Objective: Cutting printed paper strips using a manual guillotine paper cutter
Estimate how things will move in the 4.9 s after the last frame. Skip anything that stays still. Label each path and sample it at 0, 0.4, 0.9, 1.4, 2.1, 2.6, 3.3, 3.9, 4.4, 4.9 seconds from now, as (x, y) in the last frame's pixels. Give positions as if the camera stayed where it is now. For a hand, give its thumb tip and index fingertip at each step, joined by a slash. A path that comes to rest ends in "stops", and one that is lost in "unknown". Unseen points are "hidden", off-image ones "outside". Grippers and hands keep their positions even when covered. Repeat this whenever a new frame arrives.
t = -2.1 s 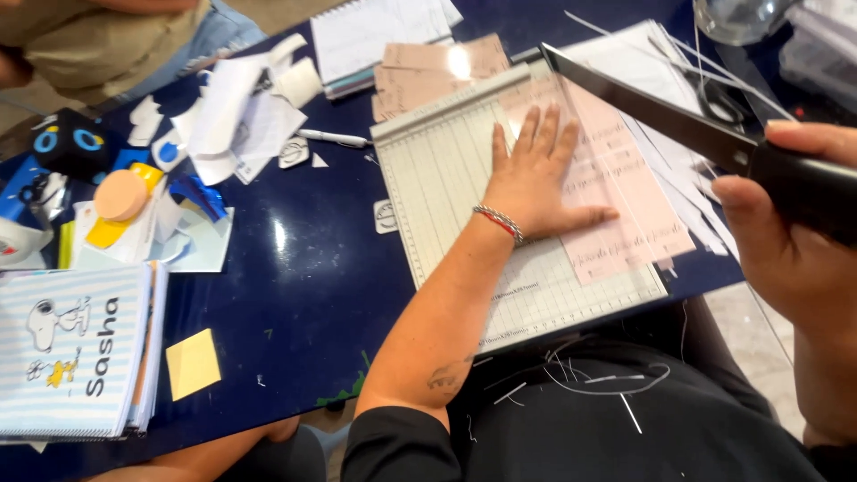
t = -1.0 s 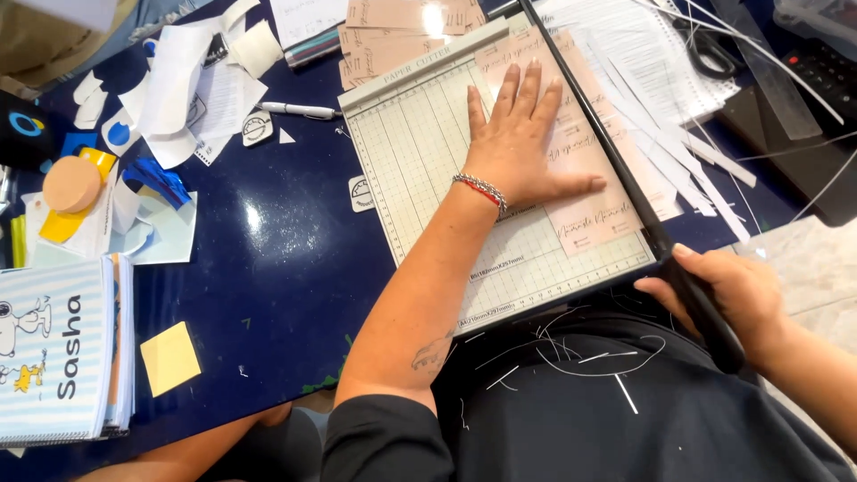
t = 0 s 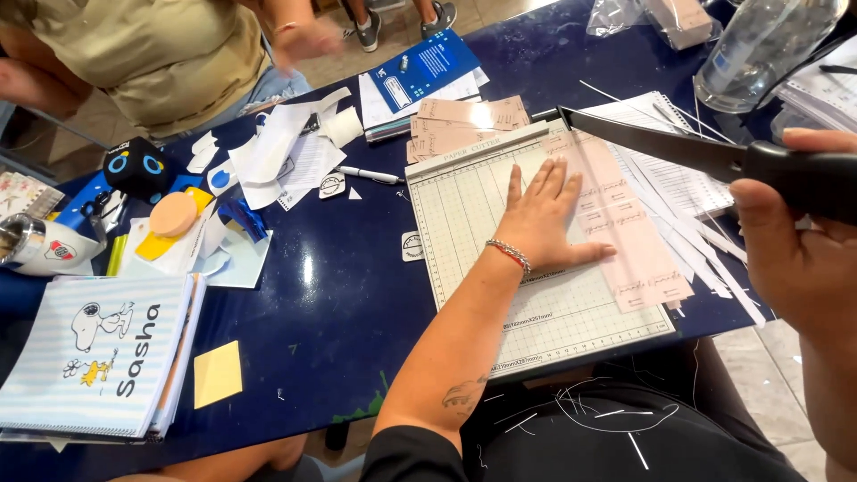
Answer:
black paper cutter blade arm: (723, 161) (721, 165) (723, 187) (728, 193) (729, 194) (727, 205) (726, 210) (660, 279) (725, 244) (707, 261)
pink printed paper sheet: (619, 221) (619, 219) (624, 221) (626, 221) (629, 218) (627, 220) (628, 221) (610, 220) (631, 226) (605, 196)
left hand: (615, 252)/(579, 174) (617, 247)/(580, 170) (620, 245)/(583, 170) (621, 244)/(585, 170) (624, 244)/(585, 170) (624, 247)/(584, 170) (626, 247)/(585, 170) (631, 246)/(590, 168) (618, 247)/(559, 188) (628, 249)/(590, 197)
right hand: (744, 188)/(789, 145) (740, 196)/(783, 157) (740, 215)/(778, 183) (739, 223)/(781, 191) (742, 223)/(778, 193) (737, 241)/(774, 206) (736, 244)/(771, 207) (679, 357)/(705, 352) (725, 279)/(762, 242) (714, 296)/(755, 271)

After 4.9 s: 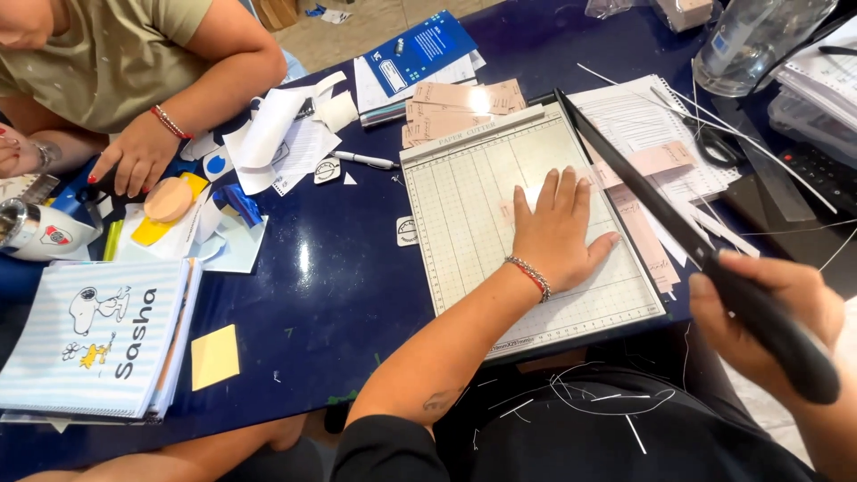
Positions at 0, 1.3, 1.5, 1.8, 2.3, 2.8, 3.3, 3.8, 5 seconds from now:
black paper cutter blade arm: (694, 244) (669, 261) (669, 259) (668, 257) (663, 253) (671, 253) (670, 254) (646, 232) (646, 232)
pink printed paper sheet: (596, 181) (597, 176) (597, 176) (597, 175) (595, 171) (572, 180) (551, 189) (583, 183) (617, 234)
pink printed card: hidden hidden hidden hidden hidden (667, 170) (667, 170) (667, 170) (611, 264)
right hand: (700, 279)/(740, 254) (683, 315)/(712, 307) (683, 316)/(717, 305) (682, 315)/(721, 302) (677, 316)/(702, 333) (682, 310)/(715, 299) (677, 314)/(712, 305) (704, 245)/(701, 215) (622, 238)/(586, 220)

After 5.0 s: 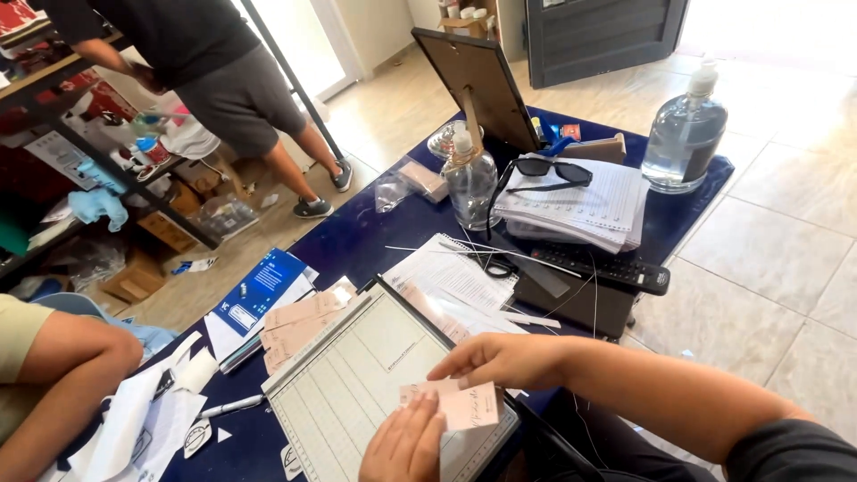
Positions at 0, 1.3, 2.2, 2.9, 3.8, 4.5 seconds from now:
pink printed paper sheet: (435, 398) (410, 406) (406, 404) (389, 383) (314, 321) (314, 321)
pink printed card: (469, 407) (482, 421) (465, 434) hidden hidden hidden
pink printed paper strip: (435, 311) (435, 311) (435, 311) (435, 311) (459, 325) (462, 293)
bunch of pink printed strips: hidden hidden hidden hidden (454, 321) (460, 292)
left hand: (438, 429)/(439, 416) (415, 437)/(414, 450) (411, 439)/(413, 456) (361, 395)/(361, 392) (364, 350)/(352, 330) (434, 350)/(422, 314)
right hand: (457, 386)/(430, 382) (484, 434)/(448, 391) (463, 402)/(445, 390) (500, 310)/(492, 302) (493, 366)/(492, 317) (508, 313)/(503, 292)

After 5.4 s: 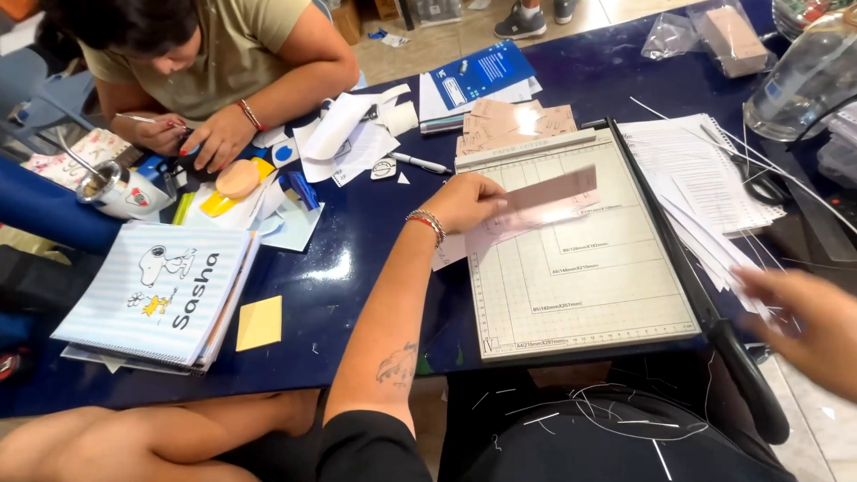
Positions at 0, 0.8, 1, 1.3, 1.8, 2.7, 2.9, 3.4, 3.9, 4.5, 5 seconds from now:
black paper cutter blade arm: (692, 284) (735, 251) (743, 244) (743, 254) (714, 280) (696, 286) (696, 287) (692, 292) (723, 283) (706, 286) (703, 284)
pink printed paper strip: (522, 214) (615, 265) (637, 255) (646, 233) (673, 197) (660, 185) (662, 185) (626, 199) (667, 223) (685, 209) (682, 206)
bunch of pink printed strips: (529, 204) (509, 227) stops
left hand: (502, 207)/(499, 213) (599, 350)/(592, 298) (629, 361)/(609, 284) (662, 347)/(623, 264) (685, 300)/(658, 239) (682, 298)/(655, 236) (683, 299)/(655, 235) (681, 299)/(656, 237) (645, 280)/(631, 255) (670, 283)/(650, 237) (673, 280)/(650, 232)
right hand: (752, 332)/(728, 267) (776, 336)/(823, 289) (782, 327)/(824, 273) (774, 325)/(804, 290) (739, 355)/(775, 343) (727, 369)/(759, 361) (727, 368)/(759, 361) (718, 375)/(740, 376) (742, 345)/(780, 332) (730, 360)/(761, 353) (728, 365)/(762, 356)

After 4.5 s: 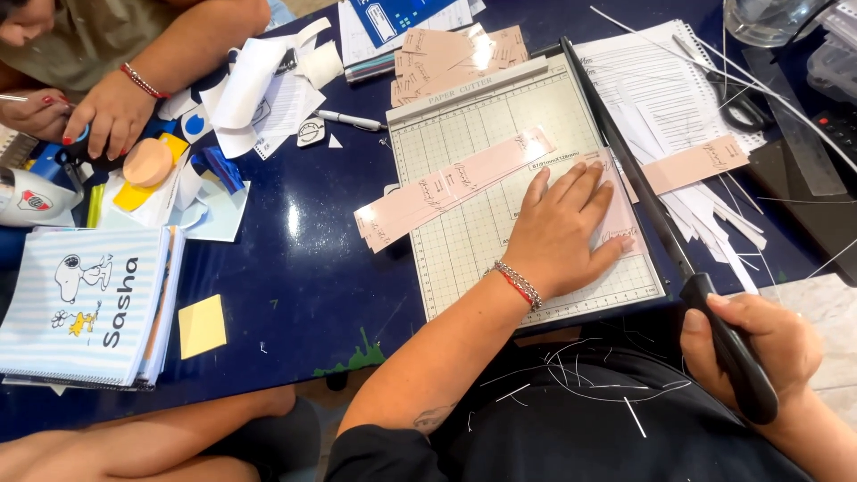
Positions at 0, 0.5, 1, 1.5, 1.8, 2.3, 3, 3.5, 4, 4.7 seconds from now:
black paper cutter blade arm: (669, 238) (666, 235) (667, 238) (668, 239) (666, 239) (665, 239) (667, 240) (664, 240) (661, 242) (644, 238)
left hand: (629, 239)/(608, 185) (633, 236)/(609, 179) (633, 235)/(609, 179) (631, 235)/(609, 179) (633, 236)/(608, 180) (634, 237)/(611, 181) (638, 236)/(615, 181) (634, 233)/(616, 177) (634, 235)/(615, 176) (557, 192)/(551, 127)
right hand: (695, 313)/(727, 303) (692, 317)/(728, 306) (692, 318)/(726, 310) (692, 318)/(728, 310) (691, 320)/(726, 310) (691, 322)/(727, 311) (690, 313)/(724, 304) (689, 318)/(722, 308) (689, 325)/(719, 316) (693, 307)/(693, 269)

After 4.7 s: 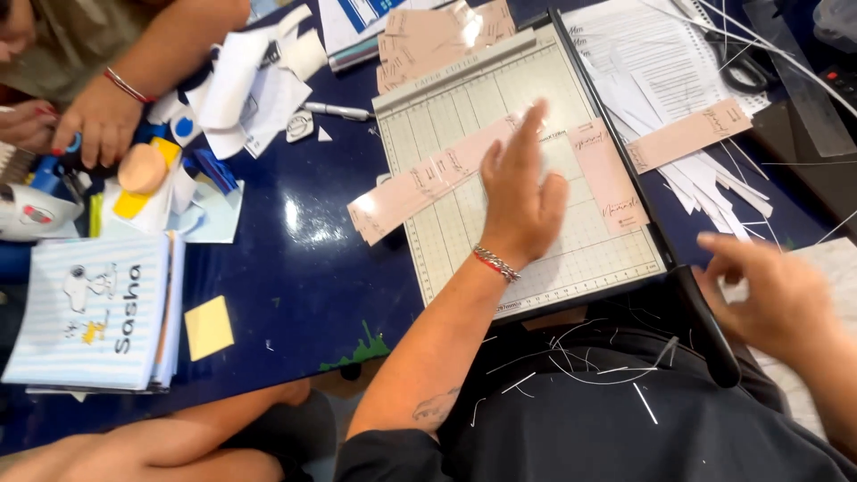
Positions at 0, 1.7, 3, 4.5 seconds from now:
black paper cutter blade arm: (648, 214) (731, 138) (715, 174) (670, 218)
pink printed paper strip: (607, 177) (607, 177) (583, 197) (613, 169)
left hand: (553, 174)/(543, 106) (635, 71)/(634, 87) (596, 221)/(576, 152) (619, 197)/(602, 128)
right hand: (701, 282)/(700, 243) (787, 214)/outside (753, 234)/(797, 203) (707, 296)/(732, 287)

